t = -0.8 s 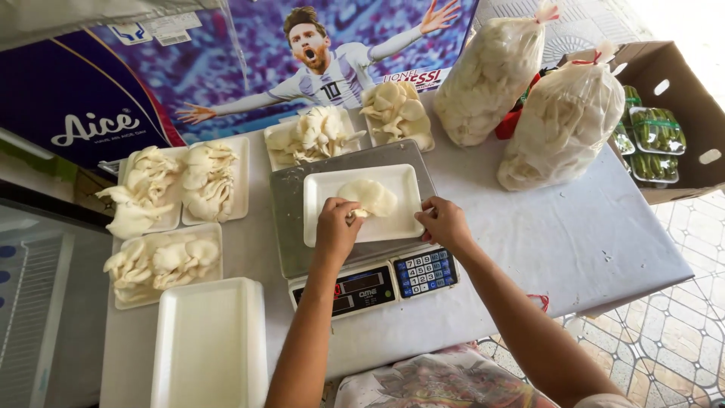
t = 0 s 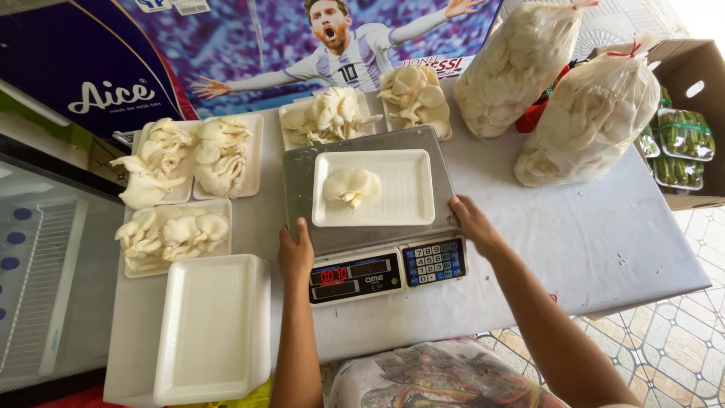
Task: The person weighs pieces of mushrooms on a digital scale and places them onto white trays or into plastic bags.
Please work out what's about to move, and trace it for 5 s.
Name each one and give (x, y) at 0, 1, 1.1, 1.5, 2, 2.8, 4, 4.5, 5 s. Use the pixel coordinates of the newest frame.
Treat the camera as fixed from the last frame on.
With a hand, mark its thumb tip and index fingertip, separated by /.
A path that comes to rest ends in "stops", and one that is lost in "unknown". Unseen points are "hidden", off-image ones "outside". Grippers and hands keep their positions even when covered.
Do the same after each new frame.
plastic bag of mushrooms tied with red string: (587, 120) (608, 116) (609, 111) (645, 112) (676, 149) (647, 164) (641, 170) (641, 167) (647, 164)
left hand: (299, 218)/(287, 226) (530, 145)/(528, 133) (583, 133)/(584, 119) (628, 80)/(628, 64) (665, 118)/(659, 121) (635, 137)/(636, 132) (615, 134)/(607, 137) (614, 131)/(612, 131) (650, 128)/(606, 152)
right hand: (450, 196)/(453, 196) (627, 49)/(648, 34) (621, 46)/(628, 39) (657, 65)/(649, 64) (664, 115)/(652, 115) (639, 127)/(621, 133) (636, 135)/(627, 135) stops

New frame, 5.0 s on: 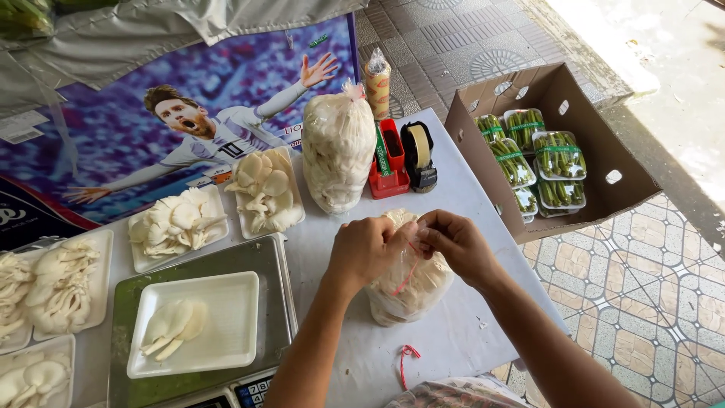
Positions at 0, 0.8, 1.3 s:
left hand: (412, 228)/(387, 253) (434, 273)/(401, 309) (374, 224)/(389, 268)
right hand: (419, 230)/(415, 231) (412, 235)/(412, 244) (416, 247)/(414, 252)

